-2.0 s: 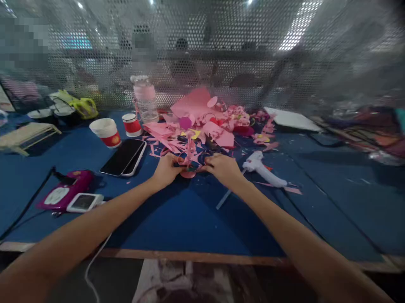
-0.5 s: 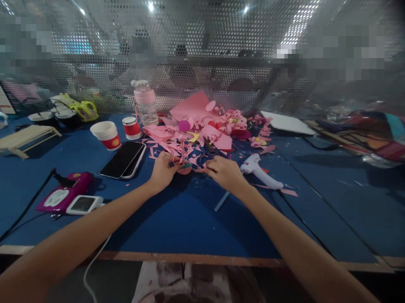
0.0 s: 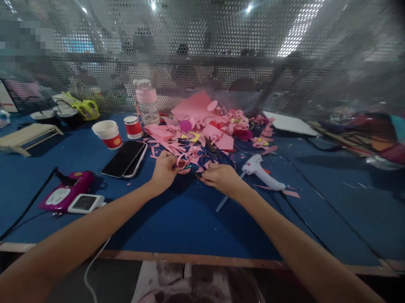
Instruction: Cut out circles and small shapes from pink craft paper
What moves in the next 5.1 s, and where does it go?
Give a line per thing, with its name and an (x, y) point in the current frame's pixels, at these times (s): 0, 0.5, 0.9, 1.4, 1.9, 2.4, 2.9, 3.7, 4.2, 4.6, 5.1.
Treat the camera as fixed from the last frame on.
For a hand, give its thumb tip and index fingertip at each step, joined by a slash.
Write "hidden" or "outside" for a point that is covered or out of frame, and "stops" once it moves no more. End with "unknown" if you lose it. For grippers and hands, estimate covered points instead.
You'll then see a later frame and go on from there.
pink paper craft with round base: (182, 162) (181, 157) (181, 156) (181, 157) (180, 155) (183, 161) (179, 160) (180, 161) (180, 161) (179, 159) (176, 151)
left hand: (182, 164)/(185, 164) (181, 159)/(181, 158) (187, 159)/(185, 157) (186, 160)/(181, 156) (187, 160)/(182, 156) (188, 163)/(183, 160) (181, 163)/(180, 161) (181, 164)/(180, 162) (182, 163)/(179, 165) (181, 162)/(179, 163) (182, 153)/(176, 153)
right hand: (201, 178)/(205, 182) (205, 174)/(221, 178) (210, 161)/(218, 174) (216, 162)/(220, 176) (205, 175)/(214, 183) (210, 188)/(231, 190) (209, 165)/(215, 173) (194, 171)/(199, 169) (191, 172)/(197, 170) (196, 161)/(202, 164) (211, 150)/(212, 162)

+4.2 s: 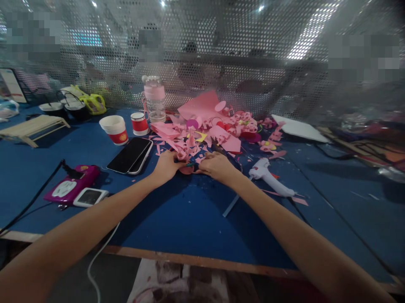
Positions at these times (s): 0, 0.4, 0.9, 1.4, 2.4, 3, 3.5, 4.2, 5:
pink paper craft with round base: (185, 161) (185, 158) (183, 150) (193, 159) (193, 162) (193, 163) (194, 163) (190, 158) (189, 153)
left hand: (188, 163)/(184, 164) (187, 162)/(184, 162) (189, 153)/(183, 152) (194, 166)/(191, 162) (196, 163)/(194, 161) (197, 166)/(195, 164) (198, 167)/(196, 165) (194, 161)/(192, 157) (192, 156)/(190, 153)
right hand: (196, 172)/(202, 170) (203, 161)/(207, 165) (220, 152)/(219, 163) (202, 171)/(204, 168) (196, 177)/(204, 168) (195, 181)/(207, 169) (195, 179)/(204, 171) (195, 187)/(210, 160) (221, 149)/(219, 153)

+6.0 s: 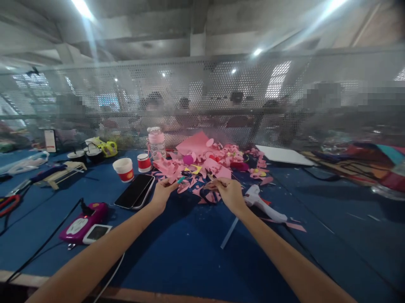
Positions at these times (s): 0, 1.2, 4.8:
left hand: (181, 183)/(179, 179) (176, 177)/(173, 175) (177, 150)/(175, 149)
right hand: (211, 179)/(208, 184) (214, 180)/(212, 170) (207, 188)/(204, 180)

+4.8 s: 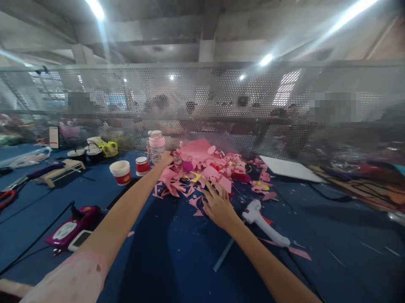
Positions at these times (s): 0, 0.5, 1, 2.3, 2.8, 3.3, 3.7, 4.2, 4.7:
rectangular pink paper piece: hidden hidden hidden (165, 167) (159, 163) (157, 185) stops
left hand: (177, 155)/(175, 154) (172, 168)/(169, 163) (170, 177)/(173, 169) (167, 167)/(175, 161) (162, 158)/(166, 158) (167, 152)/(168, 155) (180, 180)/(179, 163) (177, 179)/(174, 177) (180, 171)/(184, 164)
right hand: (204, 199)/(201, 190) (204, 198)/(202, 189) (204, 199)/(203, 191) (206, 202)/(213, 213) (217, 207)/(221, 211) (211, 195)/(216, 206) (211, 196)/(215, 207) (212, 195)/(216, 205) (211, 191)/(208, 197)

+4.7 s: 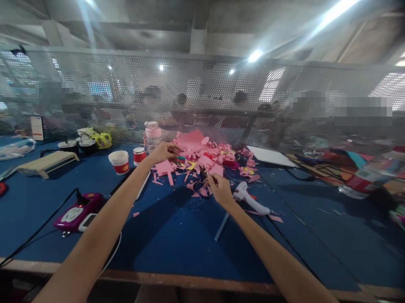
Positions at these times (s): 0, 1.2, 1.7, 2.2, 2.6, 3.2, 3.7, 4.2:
left hand: (180, 158)/(182, 152) (189, 177)/(199, 165) (190, 168)/(192, 166) (183, 167)/(180, 165) (198, 178)/(192, 175) (186, 166)/(187, 166) (209, 186)/(208, 175) (193, 179)/(197, 174)
right hand: (208, 175)/(205, 180) (207, 174)/(203, 175) (220, 168)/(208, 171) (210, 172)/(207, 168) (199, 182)/(198, 177) (214, 169)/(211, 170) (211, 172)/(211, 175) (209, 174)/(210, 175)

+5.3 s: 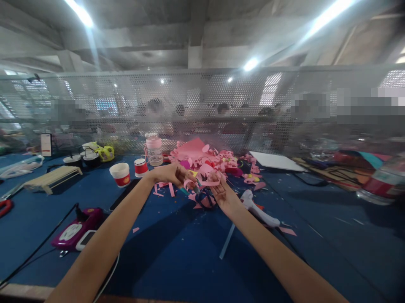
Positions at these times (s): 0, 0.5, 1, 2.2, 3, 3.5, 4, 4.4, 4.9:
narrow pink paper strip: (209, 183) (207, 184) hidden (202, 180) (204, 184) (203, 183) (202, 185) (200, 185) (207, 183)
left hand: (182, 190)/(196, 180) (189, 185)/(193, 183) (188, 186)/(189, 186) (198, 192)/(192, 195) (200, 193)/(194, 196) (200, 188)/(195, 192) (198, 193)/(192, 192) (197, 194)/(193, 190) (201, 184)/(200, 184)

